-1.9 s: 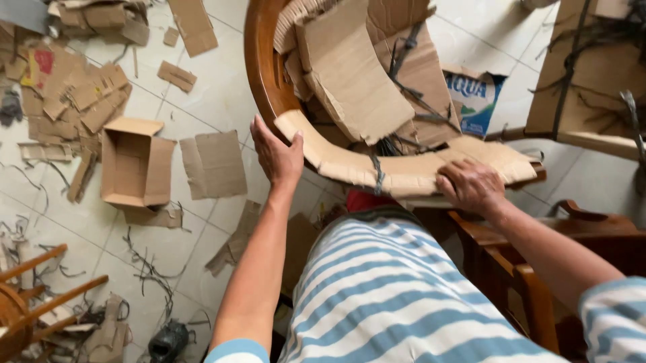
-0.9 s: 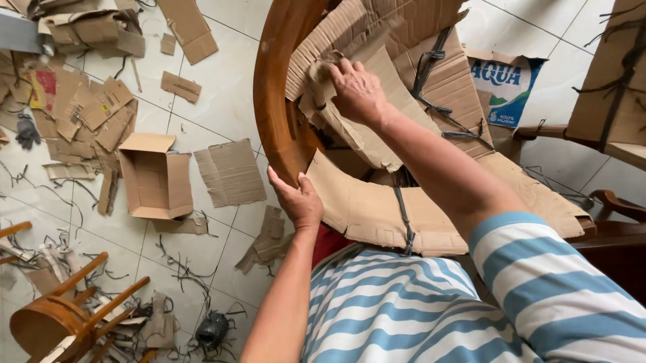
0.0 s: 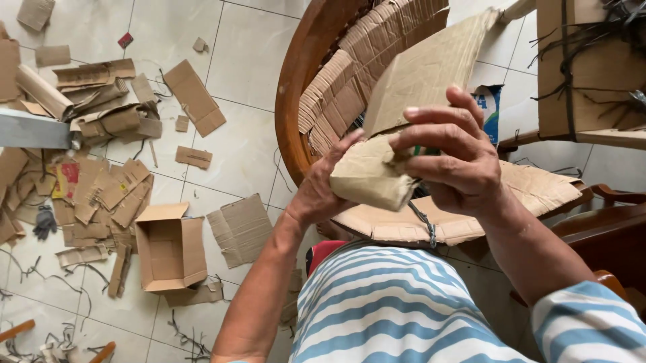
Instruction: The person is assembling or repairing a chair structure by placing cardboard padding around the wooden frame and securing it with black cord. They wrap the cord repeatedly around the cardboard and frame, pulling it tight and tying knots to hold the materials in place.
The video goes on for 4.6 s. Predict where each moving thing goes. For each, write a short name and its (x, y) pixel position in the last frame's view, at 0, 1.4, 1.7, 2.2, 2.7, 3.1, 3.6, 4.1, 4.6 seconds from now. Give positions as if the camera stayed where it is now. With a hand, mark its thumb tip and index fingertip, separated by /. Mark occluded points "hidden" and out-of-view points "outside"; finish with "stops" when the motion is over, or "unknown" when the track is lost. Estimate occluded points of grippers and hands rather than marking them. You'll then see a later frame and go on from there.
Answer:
pale creased cardboard sheet: (409, 116) (217, 217) (196, 187) (319, 173) (321, 179) (324, 177) (322, 182) (306, 166) (307, 169)
brown printed cardboard sheet: (358, 61) (368, 51) (408, 85) (445, 77) (440, 90) (406, 118) (395, 122) (385, 162) (411, 127)
left hand: (373, 201)/(360, 132) (212, 252)/(200, 232) (206, 226)/(216, 230) (294, 144)/(284, 137) (288, 155)/(277, 155) (303, 151)/(312, 130) (317, 137)/(323, 129) (357, 145)/(340, 161) (347, 151)/(337, 137)
right hand: (405, 165)/(394, 173) (354, 64)/(351, 71) (432, 40)/(437, 54) (498, 21)/(502, 38) (466, 25)/(470, 40) (435, 75)/(457, 87) (415, 101)/(436, 106) (352, 182)/(369, 185) (369, 199)/(359, 176)

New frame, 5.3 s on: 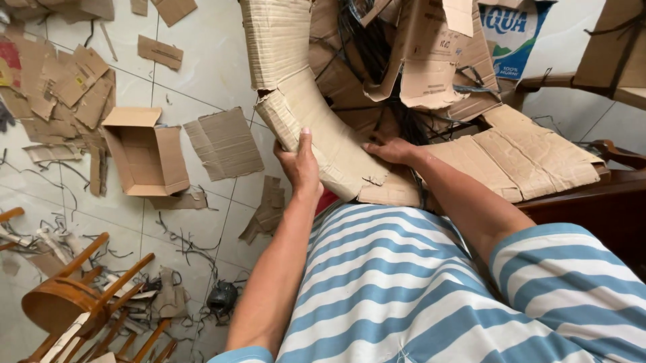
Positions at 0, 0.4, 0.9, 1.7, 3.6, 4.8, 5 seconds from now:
pale creased cardboard sheet: (305, 111) (310, 121) (310, 120) (316, 117) (300, 123) stops
black cord strand: hidden hidden hidden (370, 110) (339, 101) (333, 110) (326, 104)
left hand: (309, 128)/(283, 136) (318, 148)/(300, 158) (311, 144)/(273, 141) (307, 141)/(274, 140) (278, 162)/(281, 162) (302, 125)/(308, 141) (286, 121)/(293, 137)
right hand: (361, 144)/(369, 133) (383, 136)/(381, 132) (371, 131)/(368, 126) (373, 119)/(369, 109) (347, 111)/(350, 103) (324, 126)/(332, 132) (323, 114)/(330, 123)

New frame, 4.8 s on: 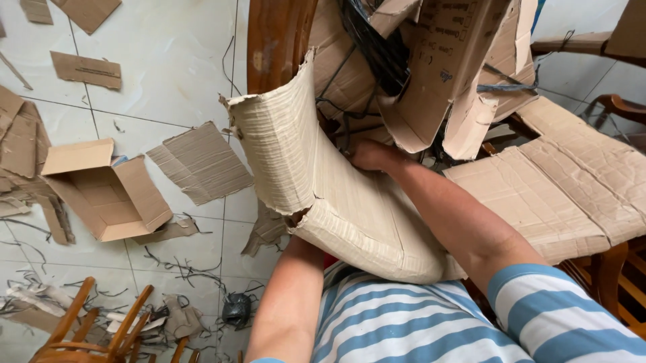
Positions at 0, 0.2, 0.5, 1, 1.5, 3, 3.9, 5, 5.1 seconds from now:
pale creased cardboard sheet: (328, 192) (328, 192) (328, 192) (319, 229) (319, 247) (343, 232) stops
black cord strand: (345, 136) (343, 140) (288, 236) (277, 300) (309, 333) (409, 293) (381, 278) (354, 278) (359, 279)
left hand: (313, 164)/(321, 179) (297, 173)/(310, 190) (254, 226)/(273, 237) (234, 310)/(269, 301) (301, 356)/(294, 343) (407, 342)/(401, 332) (375, 294)/(376, 295) (352, 262)/(350, 271) (351, 263)/(351, 274)
right hand: (339, 159)/(346, 160) (341, 153)/(348, 158) (361, 165)/(367, 172) (367, 247)/(357, 228) (352, 287)/(367, 265) (393, 306)/(395, 289) (420, 304)/(421, 297) (376, 297)/(371, 296) (374, 294)/(370, 293)

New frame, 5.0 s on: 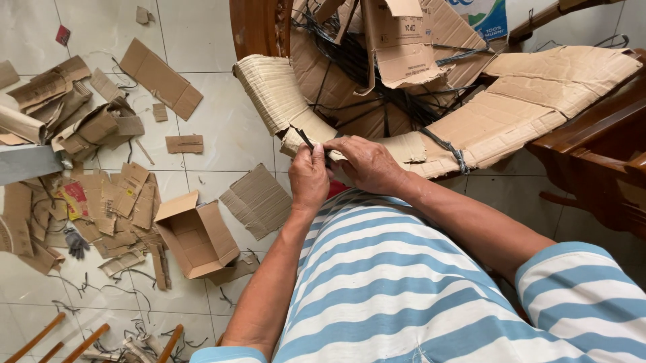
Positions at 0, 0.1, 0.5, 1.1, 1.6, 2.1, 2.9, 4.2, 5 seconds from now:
black cord strand: (318, 149) (322, 150) (339, 146) (335, 164) (338, 157) (341, 149) (333, 148) (330, 153) (337, 151)
left hand: (318, 142)/(324, 158) (317, 142)/(324, 160) (320, 146)/(316, 142) (336, 173)/(330, 166) (327, 190)/(321, 199) (339, 158)/(342, 158) (339, 151)/(341, 151) (329, 163)/(323, 139) (336, 162)/(333, 163)
right hand: (337, 160)/(323, 145) (334, 158)/(321, 143) (337, 163)/(340, 164) (339, 161)/(340, 164) (354, 139)/(361, 142) (362, 134)/(366, 140) (339, 141)/(337, 146) (338, 158)/(338, 158) (336, 155)/(339, 156)

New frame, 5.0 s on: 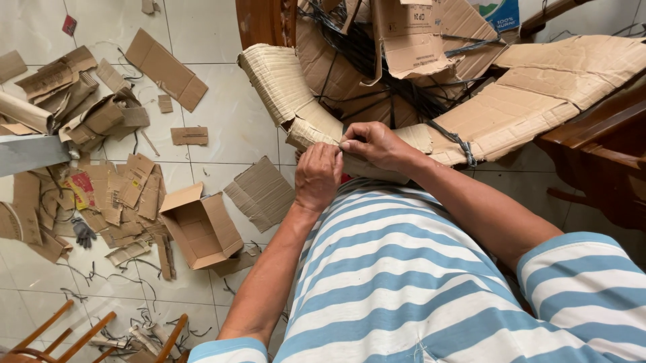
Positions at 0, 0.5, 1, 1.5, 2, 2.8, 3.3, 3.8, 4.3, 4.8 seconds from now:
brown printed cardboard sheet: (409, 35) (409, 35) (409, 35) (409, 35) (409, 35) (396, 35) outside (328, 16) (333, 32) (312, 21)
left hand: (340, 153)/(336, 155) (324, 164)/(320, 167) (303, 192)/(303, 195) (226, 191)/(229, 191) (189, 158)/(193, 161) (87, 60)/(94, 69) outside outside outside outside
right hand: (340, 147)/(343, 148) (362, 124)/(361, 115) (305, 133)/(311, 95) (263, 125)/(273, 87) (274, 91)/(290, 75) (390, 40)/(384, 45) outside (311, 37)/(344, 31) (334, 104)/(352, 78) outside

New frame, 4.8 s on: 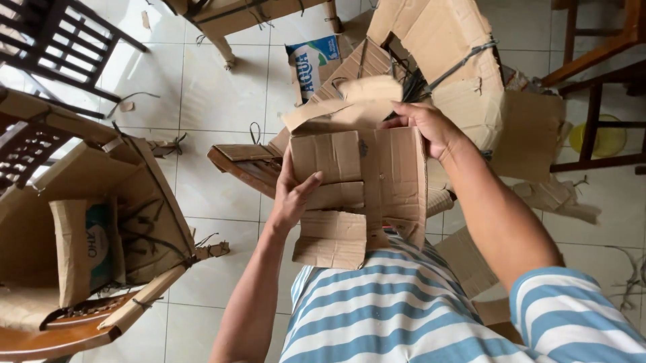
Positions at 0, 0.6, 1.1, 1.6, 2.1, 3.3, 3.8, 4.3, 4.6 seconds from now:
brown printed cardboard sheet: (358, 176) (360, 47) (340, 91) (378, 81) (351, 116) (330, 192) (327, 201) stops
left hand: (326, 172)/(298, 130) (299, 175)/(271, 158) (266, 168)/(278, 165) (299, 145)/(331, 140) (308, 160)/(359, 155) (316, 195)/(344, 197) (332, 205)/(326, 196) (358, 221)/(345, 199) (362, 226)/(353, 198)
right hand: (392, 98)/(389, 108) (385, 56)/(384, 36) (384, 61)/(394, 68) (434, 14)/outside (358, 102)/(368, 123) (337, 205)/(308, 181) (335, 212)/(326, 204) (399, 205)/(403, 192) (404, 207)/(406, 193)

